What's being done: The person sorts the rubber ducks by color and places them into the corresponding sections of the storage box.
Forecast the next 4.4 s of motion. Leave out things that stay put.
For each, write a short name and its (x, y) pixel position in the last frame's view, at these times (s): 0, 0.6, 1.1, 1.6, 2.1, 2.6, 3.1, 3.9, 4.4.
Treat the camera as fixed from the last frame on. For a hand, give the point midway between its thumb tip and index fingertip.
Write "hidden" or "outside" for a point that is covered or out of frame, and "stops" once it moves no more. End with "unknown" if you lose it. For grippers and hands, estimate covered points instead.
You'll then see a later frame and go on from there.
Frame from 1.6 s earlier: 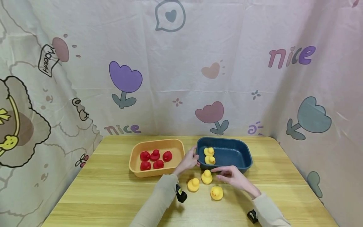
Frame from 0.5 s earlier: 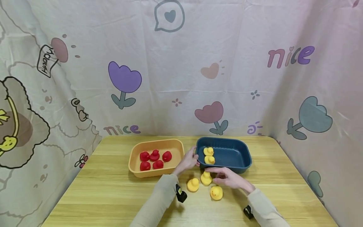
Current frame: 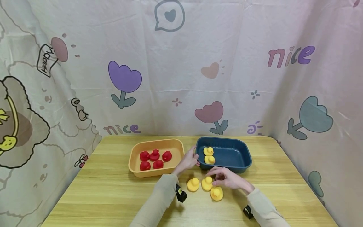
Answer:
yellow rubber duck: (207, 183) (208, 184) (208, 184) (211, 180) (213, 172) (216, 163) (218, 152) (221, 149) (222, 150)
right hand: (206, 182) (206, 184) (207, 185) (209, 181) (212, 172) (215, 163) (218, 152) (220, 149) (221, 150)

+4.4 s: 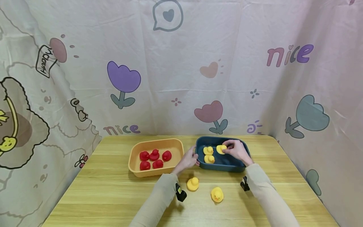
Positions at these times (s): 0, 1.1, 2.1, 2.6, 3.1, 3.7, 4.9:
right hand: (220, 149) (220, 151) (217, 148) (217, 169) (215, 189) (215, 195) (215, 198)

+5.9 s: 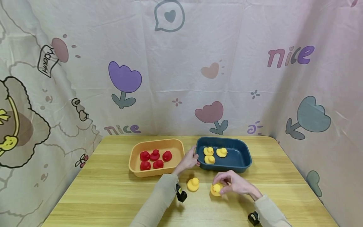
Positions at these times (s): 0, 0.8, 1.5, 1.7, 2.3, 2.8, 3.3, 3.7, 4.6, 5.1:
yellow rubber duck: (217, 189) (220, 174) (225, 161) (225, 159) (224, 156) (224, 158) (224, 159) stops
right hand: (213, 191) (217, 175) (222, 160) (222, 157) (220, 155) (220, 157) (219, 159) (219, 160) (219, 160) (219, 155)

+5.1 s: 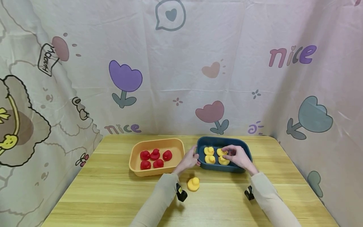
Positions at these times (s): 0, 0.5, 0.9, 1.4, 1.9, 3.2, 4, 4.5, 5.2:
yellow rubber duck: (193, 184) (193, 184) (193, 184) (193, 184) (195, 184) (210, 167) (226, 153) (234, 152) (234, 155)
right hand: (220, 155) (209, 173) (197, 180) (193, 184) (192, 185) (209, 167) (226, 152) (233, 152) (234, 154)

